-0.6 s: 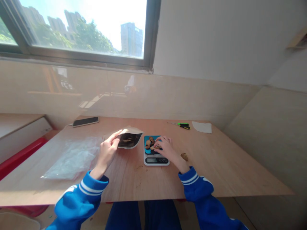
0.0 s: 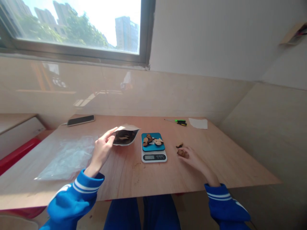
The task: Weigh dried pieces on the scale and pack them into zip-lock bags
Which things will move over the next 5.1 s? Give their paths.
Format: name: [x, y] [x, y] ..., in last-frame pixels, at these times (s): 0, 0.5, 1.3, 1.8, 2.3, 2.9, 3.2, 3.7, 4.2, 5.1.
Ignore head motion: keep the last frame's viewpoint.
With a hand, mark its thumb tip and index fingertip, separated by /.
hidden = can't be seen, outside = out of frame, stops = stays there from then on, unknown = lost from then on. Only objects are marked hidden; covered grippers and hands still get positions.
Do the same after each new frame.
brown paper pouch with red label: [125, 135] [125, 135] [117, 124] [118, 125] [124, 130] [126, 132] [126, 133] stops
brown dried slice: [182, 153] [157, 135] [157, 135] [157, 135] [157, 135] [156, 134] [170, 140] [171, 147] stops
left hand: [113, 135]/[117, 129] [114, 134]/[117, 127] [106, 108]/[106, 108] [110, 112]/[110, 110] [119, 125]/[122, 121] [119, 129]/[122, 124] [117, 130]/[122, 125] [116, 132]/[121, 127] stops
right hand: [180, 154]/[179, 150] [160, 133]/[158, 130] [194, 165]/[189, 164] [193, 166]/[189, 166] [168, 146]/[164, 142] [156, 134]/[153, 132] [168, 140]/[165, 136] [177, 143]/[177, 138] [151, 144]/[149, 133] [179, 147]/[179, 141]

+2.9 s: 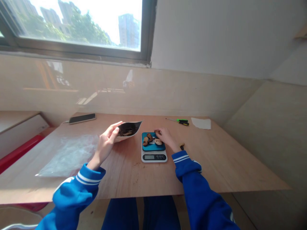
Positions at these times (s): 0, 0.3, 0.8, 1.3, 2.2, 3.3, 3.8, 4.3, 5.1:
brown dried slice: [157, 133] [171, 139] [172, 146] [172, 146] [172, 146] [171, 141] [155, 142] [159, 142] [159, 142]
dark dried sliver: [182, 146] [182, 146] [182, 146] [182, 146] [181, 146] [152, 134] stops
left hand: [118, 128]/[122, 123] [116, 128]/[121, 123] [115, 130]/[120, 125] [116, 132]/[121, 126] [117, 131]/[122, 126] [117, 132]/[122, 127] stops
right hand: [157, 133]/[154, 131] [169, 139]/[166, 136] [178, 143]/[178, 138] [151, 143]/[150, 132] [180, 147]/[180, 141] [172, 142]/[169, 141] [163, 139]/[159, 136] [183, 159]/[178, 157] [182, 160]/[177, 160]

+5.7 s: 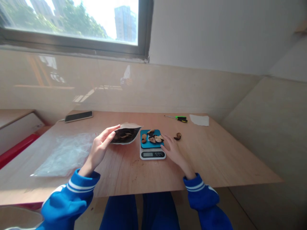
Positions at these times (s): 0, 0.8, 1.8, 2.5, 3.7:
curled dark dried piece: [177, 137] [176, 136] [156, 141] [156, 141] hidden
pale oval dried slice: [161, 139] [179, 145] stops
right hand: [163, 145]/[161, 137] [173, 135]/[174, 133] [183, 151]/[181, 145] [183, 154]/[183, 145] [116, 137]/[116, 136]

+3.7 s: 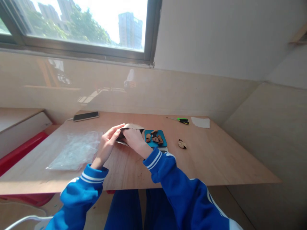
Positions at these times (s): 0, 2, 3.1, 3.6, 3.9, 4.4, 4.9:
brown paper pouch with red label: [129, 132] [123, 132] [132, 123] [129, 118] [129, 118] [130, 124] [130, 124]
left hand: [120, 131]/[124, 126] [125, 134]/[128, 129] [124, 129]/[118, 116] [113, 109]/[115, 110] [114, 113]/[112, 112] [97, 131]/[96, 126] [96, 149]/[97, 144]
right hand: [123, 135]/[123, 134] [131, 139]/[129, 141] [170, 136]/[166, 132] [192, 173]/[187, 169] [199, 179]/[194, 175] [198, 179]/[194, 174] [149, 156]/[153, 142]

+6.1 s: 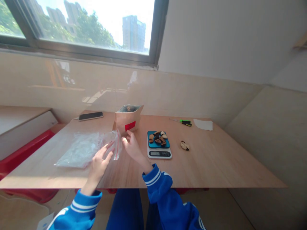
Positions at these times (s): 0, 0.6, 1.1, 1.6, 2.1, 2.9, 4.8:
clear zip-lock bag: [112, 144] [138, 147] [138, 147] [139, 145] [143, 146] [140, 148] [137, 145]
bunch of dried slices: [158, 138] [158, 138] [158, 138] [158, 137] [162, 132] [143, 142] [139, 144]
left hand: [114, 150]/[114, 143] [136, 153]/[138, 147] [127, 145]/[127, 141] [135, 146]/[133, 145] [140, 144]/[138, 142] [134, 142]/[131, 140] [132, 143]/[130, 138]
right hand: [121, 137]/[125, 130] [144, 144]/[140, 147] [151, 145]/[149, 145] [156, 140]/[158, 134] [162, 128]/[159, 126] [134, 139]/[138, 145] [151, 139]/[148, 133]

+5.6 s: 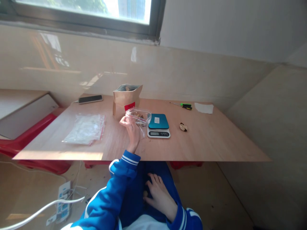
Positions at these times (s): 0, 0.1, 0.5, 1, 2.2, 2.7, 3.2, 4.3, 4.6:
clear zip-lock bag: [139, 119] [139, 119] [136, 132] [138, 140] [162, 160] [148, 157] [145, 157] [147, 151] [151, 151]
bunch of dried slices: [140, 119] [140, 119] [136, 131] [137, 138] [163, 162] [148, 160] [144, 161] [147, 155] [150, 154]
left hand: [129, 117]/[127, 118] [129, 118]/[126, 119] [123, 132]/[122, 126] [126, 141]/[121, 132] [132, 148]/[139, 151] [130, 142]/[132, 146] [122, 141]/[125, 143] [124, 140]/[123, 139] [128, 142]/[128, 143]
right hand: [144, 199]/[145, 186] [145, 199]/[145, 188] [148, 188]/[147, 184] [155, 146]/[158, 130] [183, 141]/[177, 144] [160, 146]/[159, 148] [163, 148]/[157, 146] [171, 143]/[165, 140] [177, 143]/[171, 143]

